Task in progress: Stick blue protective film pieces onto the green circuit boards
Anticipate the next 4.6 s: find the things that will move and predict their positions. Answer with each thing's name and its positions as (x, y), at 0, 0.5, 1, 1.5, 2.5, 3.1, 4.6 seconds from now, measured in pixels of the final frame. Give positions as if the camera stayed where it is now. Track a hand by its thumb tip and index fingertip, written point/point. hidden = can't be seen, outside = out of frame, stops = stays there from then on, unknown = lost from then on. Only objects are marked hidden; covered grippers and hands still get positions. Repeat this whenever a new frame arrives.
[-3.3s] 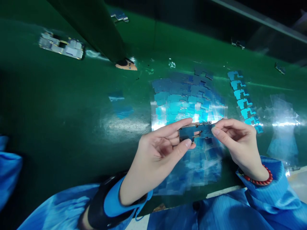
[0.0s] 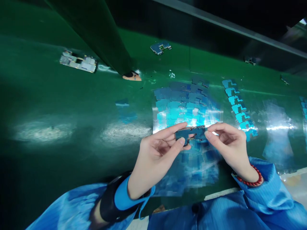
circuit board with blue film: (190, 135) (191, 134) (191, 134) (189, 137) (192, 148) (213, 62) (265, 70)
left hand: (188, 139)/(189, 123) (186, 138)/(188, 123) (188, 138)/(187, 122) (185, 134)/(184, 119) (194, 140)/(194, 137) (162, 123)/(166, 113) (195, 143)/(181, 108)
right hand: (206, 135)/(207, 133) (206, 132)/(208, 131) (205, 133)/(204, 128) (204, 136)/(201, 136) (206, 126)/(204, 129) (218, 67)/(216, 69) (197, 140)/(204, 110)

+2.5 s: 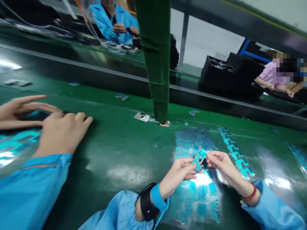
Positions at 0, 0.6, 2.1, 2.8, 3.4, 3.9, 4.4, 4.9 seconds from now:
circuit board with blue film: (200, 160) (209, 118) (236, 124) stops
blue film piece: hidden hidden hidden (194, 153) (203, 156) (202, 167) (191, 172) (186, 167)
clear plastic backing sheet: hidden hidden hidden hidden hidden (206, 170) (212, 166) (261, 149)
left hand: (200, 164)/(200, 164) (181, 151)/(183, 145) (201, 165)/(191, 143) (199, 163)/(193, 142) (201, 170)/(197, 147) (199, 173)/(200, 171) (203, 169)/(204, 170) (201, 160)/(198, 156)
right hand: (207, 155)/(207, 160) (213, 119)/(213, 120) (202, 166)/(206, 145) (203, 166)/(201, 160) (214, 154)/(210, 154) (210, 176)/(206, 171) (206, 171)/(207, 157) (269, 147)/(266, 148)

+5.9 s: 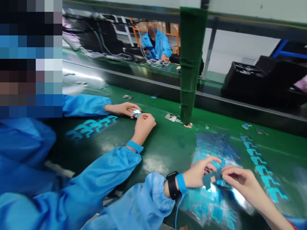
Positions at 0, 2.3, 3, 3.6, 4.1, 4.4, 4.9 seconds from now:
circuit board with silver shields: (171, 118) (204, 148) (216, 165) (200, 154) (210, 161) (210, 164) (217, 169)
blue film piece: (212, 177) (236, 167) (221, 169) (229, 165) (224, 170) (223, 170) (220, 167)
left hand: (218, 183)/(222, 165) (203, 144)/(201, 142) (212, 163)/(215, 158) (204, 148)/(205, 150) (214, 163)/(215, 158) (215, 166)/(213, 158) (213, 165)/(219, 159)
right hand: (221, 177)/(220, 179) (246, 176)/(246, 173) (231, 168)/(231, 169) (237, 167)/(238, 167) (235, 171)/(236, 170) (234, 171)/(234, 171) (231, 169)/(231, 167)

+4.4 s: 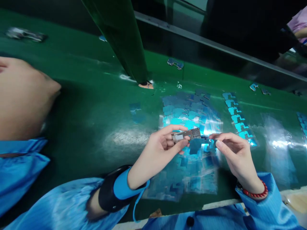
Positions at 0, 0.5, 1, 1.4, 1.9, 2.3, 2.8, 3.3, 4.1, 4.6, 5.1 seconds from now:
circuit board with silver shields: (186, 135) (194, 140) (196, 142) stops
left hand: (191, 142)/(189, 130) (188, 142)/(197, 132) (184, 149)/(198, 132) (191, 153)/(200, 134) (194, 156)/(200, 133) (194, 155)/(200, 133) (194, 155)/(199, 133) (192, 156)/(201, 134) (191, 155)/(200, 133) (192, 154)/(198, 133) (194, 149)/(197, 132)
right hand: (215, 143)/(216, 143) (211, 140)/(212, 139) stops

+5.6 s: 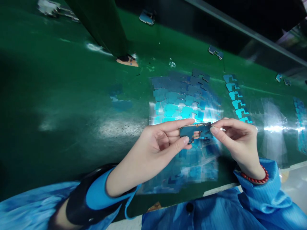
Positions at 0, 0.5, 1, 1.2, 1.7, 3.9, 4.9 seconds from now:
circuit board with silver shields: (196, 133) (195, 133) (196, 133) (195, 133) (194, 129) (193, 144) (267, 57)
blue film piece: (196, 132) (195, 132) (196, 132) (195, 132) (194, 129) (193, 144) (267, 57)
left hand: (193, 139)/(195, 120) (194, 139)/(195, 120) (194, 137)/(194, 121) (195, 138)/(194, 121) (195, 136)/(194, 119) (189, 129)/(186, 125) (156, 107)/(155, 118)
right hand: (211, 130)/(212, 129) (210, 129)/(212, 130) (210, 130)/(213, 131) (210, 130)/(213, 131) (219, 126)/(218, 122) unknown

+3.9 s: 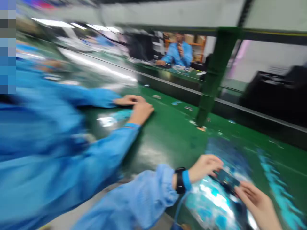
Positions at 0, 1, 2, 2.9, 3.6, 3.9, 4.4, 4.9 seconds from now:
circuit board with silver shields: (226, 180) (274, 147) stops
blue film piece: (226, 180) (274, 147) stops
circuit board with silver shields: (218, 124) (218, 124) (218, 124) (218, 124) (223, 127) (226, 128) (228, 128) (227, 165)
blue film piece: hidden hidden (235, 190) (238, 125) (228, 118) (229, 121) hidden hidden
left hand: (225, 170)/(223, 170) (212, 152)/(208, 157) (231, 178)/(229, 185) (224, 172)/(213, 185) (220, 171)/(215, 181) (220, 171)/(216, 181) (221, 164)/(216, 171) (227, 168)/(224, 160)

